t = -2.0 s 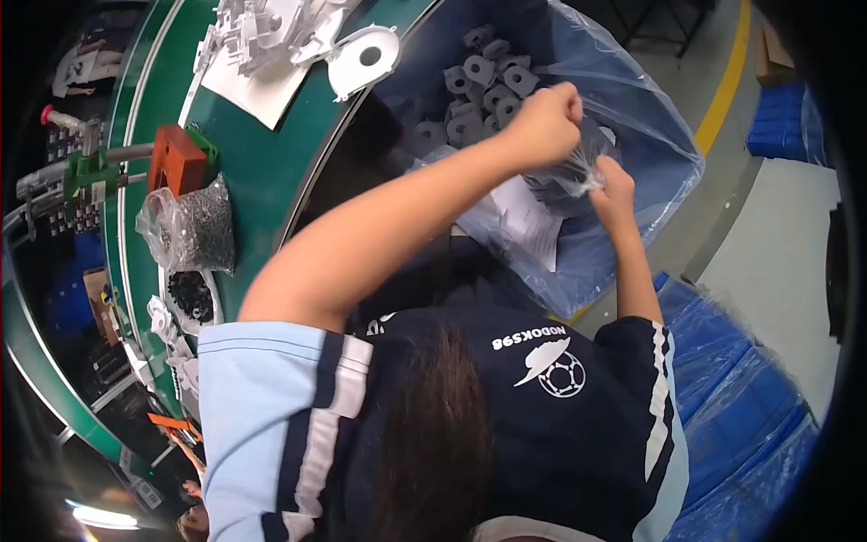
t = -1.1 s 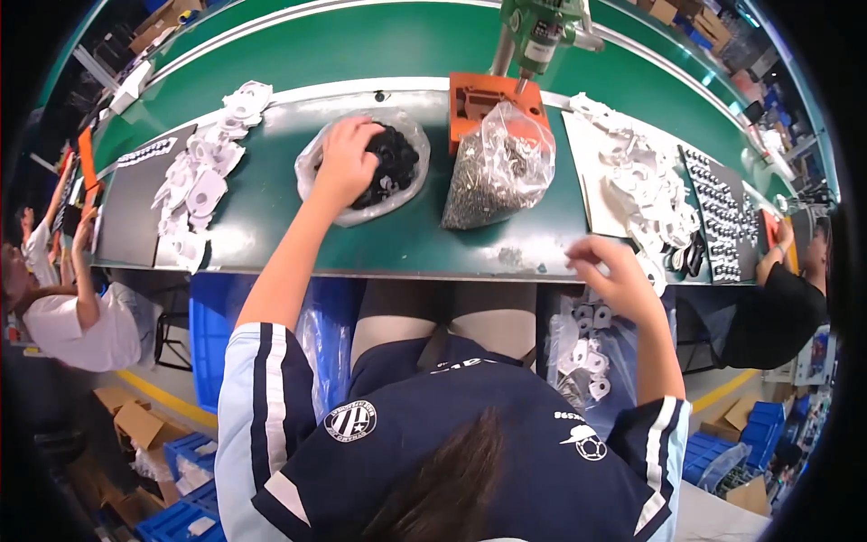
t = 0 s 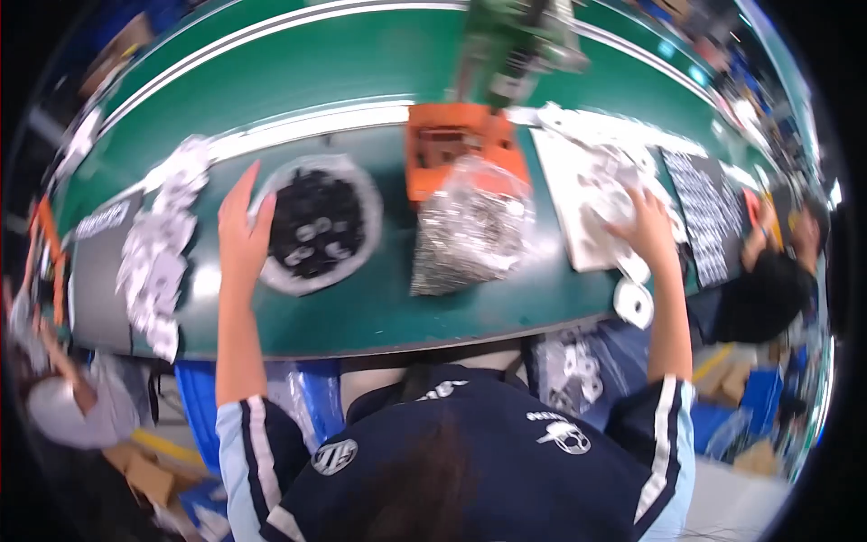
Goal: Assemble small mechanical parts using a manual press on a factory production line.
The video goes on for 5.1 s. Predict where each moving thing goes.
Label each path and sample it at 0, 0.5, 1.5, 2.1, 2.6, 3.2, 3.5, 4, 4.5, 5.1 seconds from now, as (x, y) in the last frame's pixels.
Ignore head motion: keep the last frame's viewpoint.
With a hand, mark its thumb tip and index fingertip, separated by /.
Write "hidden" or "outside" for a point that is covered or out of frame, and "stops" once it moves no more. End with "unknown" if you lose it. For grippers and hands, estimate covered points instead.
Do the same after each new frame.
white plastic housing: (163, 278) (164, 265) (424, 295) (416, 277) (386, 228) (461, 139) (459, 142) (454, 147) (461, 144) (461, 144)
white plastic cover with pegs: (612, 201) (622, 194) (468, 292) (469, 254) (422, 246) (460, 145) stops
left hand: (267, 195)/(256, 166) (172, 272)/(150, 264) (421, 286)/(427, 263) (399, 275)/(403, 256) (389, 308)/(383, 271) (456, 157)/(463, 147) (450, 171)/(459, 155) (464, 121)/(472, 126) (314, 224)/(307, 216) (345, 158)/(348, 155)
right hand: (612, 226)/(629, 185) (619, 204)/(637, 179) (499, 282)/(480, 249) (479, 258)/(471, 201) (460, 246)/(460, 196) (488, 230)/(485, 216) (488, 228)/(485, 215) (489, 219)/(485, 209) (500, 216)/(497, 206) (513, 210)/(503, 202)

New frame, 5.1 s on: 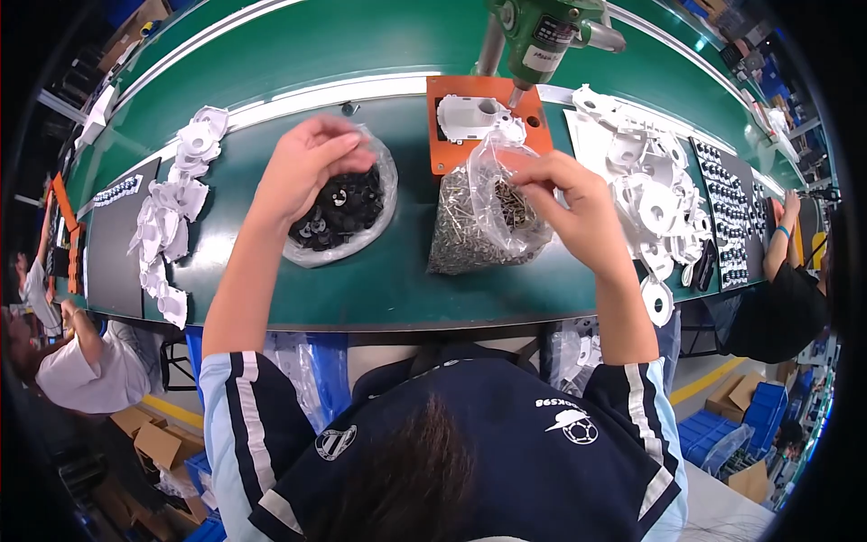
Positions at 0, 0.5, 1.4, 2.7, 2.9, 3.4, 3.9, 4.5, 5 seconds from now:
white plastic housing: (475, 118) (475, 118) (475, 118) (488, 116) (478, 115) (507, 124) (389, 87) (364, 56) (354, 48)
white plastic cover with pegs: (474, 126) (474, 126) (474, 126) (489, 123) (480, 121) (510, 129) (386, 110) (371, 62) (358, 52)
white plastic cover with pegs: (593, 103) (593, 103) (593, 103) (593, 103) (593, 103) (593, 103) (588, 102) (585, 100) (615, 86)
small black plastic wheel: (355, 144) (498, 99) (508, 119) (510, 117) (510, 117) (510, 117) hidden hidden hidden
small metal pin: (512, 180) (568, 124) (512, 115) hidden hidden hidden hidden hidden hidden
metal hand press lever: hidden hidden hidden outside (645, 105) (617, 7) outside stops
left hand: (353, 131)/(357, 129) (498, 85)/(488, 84) (490, 90)/(495, 88) (473, 140)/(469, 130) (474, 133)/(466, 128) (505, 126)/(499, 95) (387, 70)/(417, 73) (385, 54)/(350, 42) (165, 266)/(144, 273)
right hand: (531, 191)/(521, 182) (571, 131)/(566, 126) (524, 109)/(518, 87) unknown

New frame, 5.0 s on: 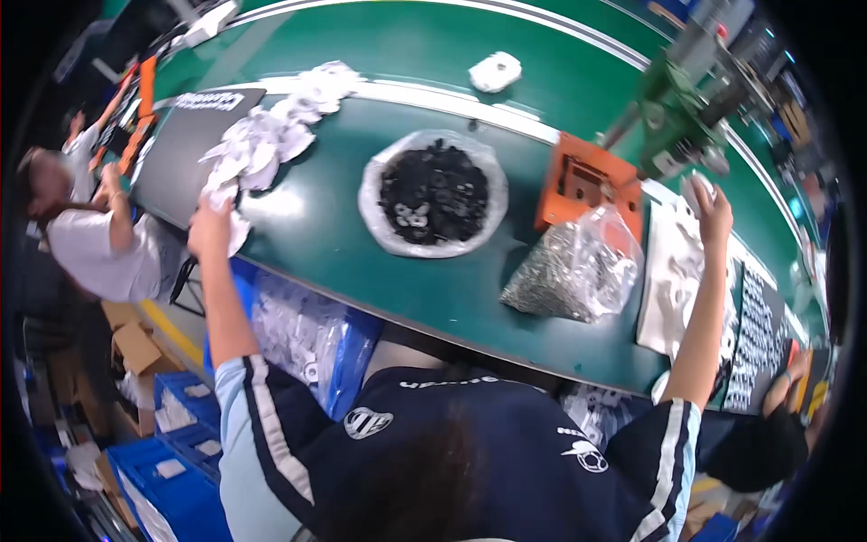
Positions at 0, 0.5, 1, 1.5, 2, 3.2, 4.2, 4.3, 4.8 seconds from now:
white plastic housing: (232, 230) (437, 230) (549, 237) (547, 225) (539, 245) (587, 185) stops
white plastic cover with pegs: (696, 194) (551, 274) (552, 279) (553, 260) (546, 273) (585, 192) stops
small black plastic wheel: hidden hidden hidden hidden hidden hidden (465, 164) (489, 178) (570, 252)
small metal pin: hidden hidden hidden hidden hidden hidden (610, 243) (606, 238) (562, 258)
left hand: (232, 194)/(207, 192) (397, 224)/(398, 188) (500, 263)/(503, 203) (503, 245)/(522, 220) (515, 290)/(525, 246) (575, 205)/(578, 198) (461, 163)/(463, 157) (486, 174)/(492, 171) (557, 253)/(558, 240)
right hand: (697, 182)/(700, 186) (582, 275)/(576, 227) (568, 283)/(557, 243) (570, 270)/(556, 257) (556, 284)/(553, 265) (582, 273)/(590, 255) (616, 246)/(617, 254) (617, 246)/(618, 254) (583, 269)/(581, 259)

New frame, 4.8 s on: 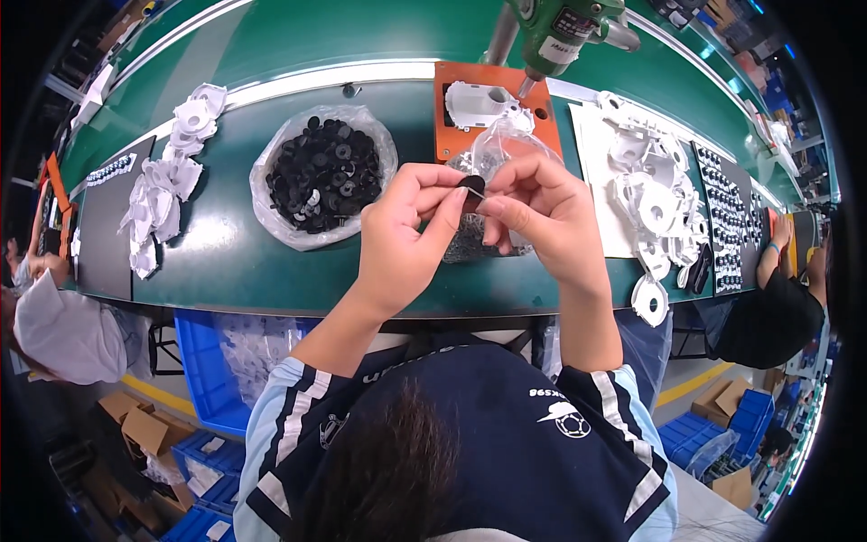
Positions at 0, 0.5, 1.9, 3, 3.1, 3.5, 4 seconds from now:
white plastic cover with pegs: (484, 114) (484, 114) (484, 114) (484, 114) (484, 114) (484, 114) (503, 116)
small black plastic wheel: (471, 187) (467, 188) hidden (512, 106) stops
small metal pin: (475, 194) (473, 199) hidden hidden hidden (511, 109) hidden
left hand: (457, 192)/(455, 178) (454, 201)/(448, 185) (451, 161)/(449, 156) (509, 99)/(509, 96) (508, 102)/(507, 98) (508, 95)/(507, 87) (483, 126)/(508, 99)
right hand: (491, 202)/(487, 190) (488, 209)/(496, 202) (506, 224)/(508, 201) (596, 178)/(590, 169) (596, 176)/(589, 169) (613, 147)/(603, 140) outside

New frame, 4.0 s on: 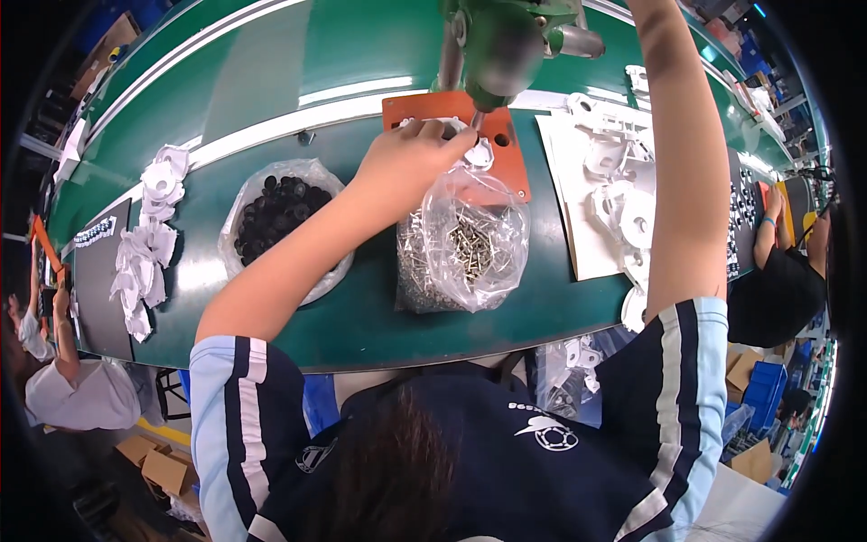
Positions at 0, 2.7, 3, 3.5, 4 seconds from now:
white plastic housing: (458, 142) (450, 144) (452, 142) (454, 144) (434, 115)
white plastic cover with pegs: (462, 150) (450, 152) (452, 150) (455, 150) (435, 122)
metal hand press lever: (580, 14) hidden (646, 27) (646, 171) outside
left hand: (443, 164)/(466, 131) (426, 172)/(445, 152) (425, 171)/(444, 160) (440, 152)/(436, 128) (437, 115)/(433, 93)

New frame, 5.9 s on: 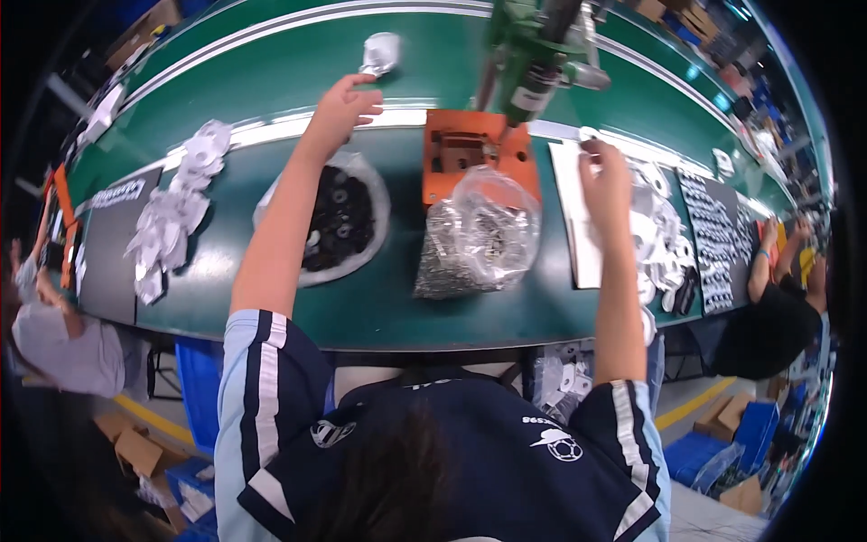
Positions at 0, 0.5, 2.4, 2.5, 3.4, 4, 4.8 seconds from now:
white plastic housing: (163, 233) (163, 224) (415, 234) (413, 236) (405, 245) (439, 215) (469, 132)
white plastic cover with pegs: (593, 140) (595, 149) (299, 333) (300, 334) (310, 322) (349, 296) (467, 142)
left hand: (370, 93)/(366, 78) (194, 227)/(169, 214) (425, 258)/(428, 226) (425, 255)/(430, 225) (414, 243)/(430, 204) (441, 265)/(420, 210) (466, 159)/(465, 151)
right hand: (582, 155)/(585, 145) (586, 149)/(596, 133) (470, 256)/(479, 219) (468, 256)/(479, 219) (470, 234)/(457, 224) (489, 220)/(490, 184) (498, 235)/(497, 232)

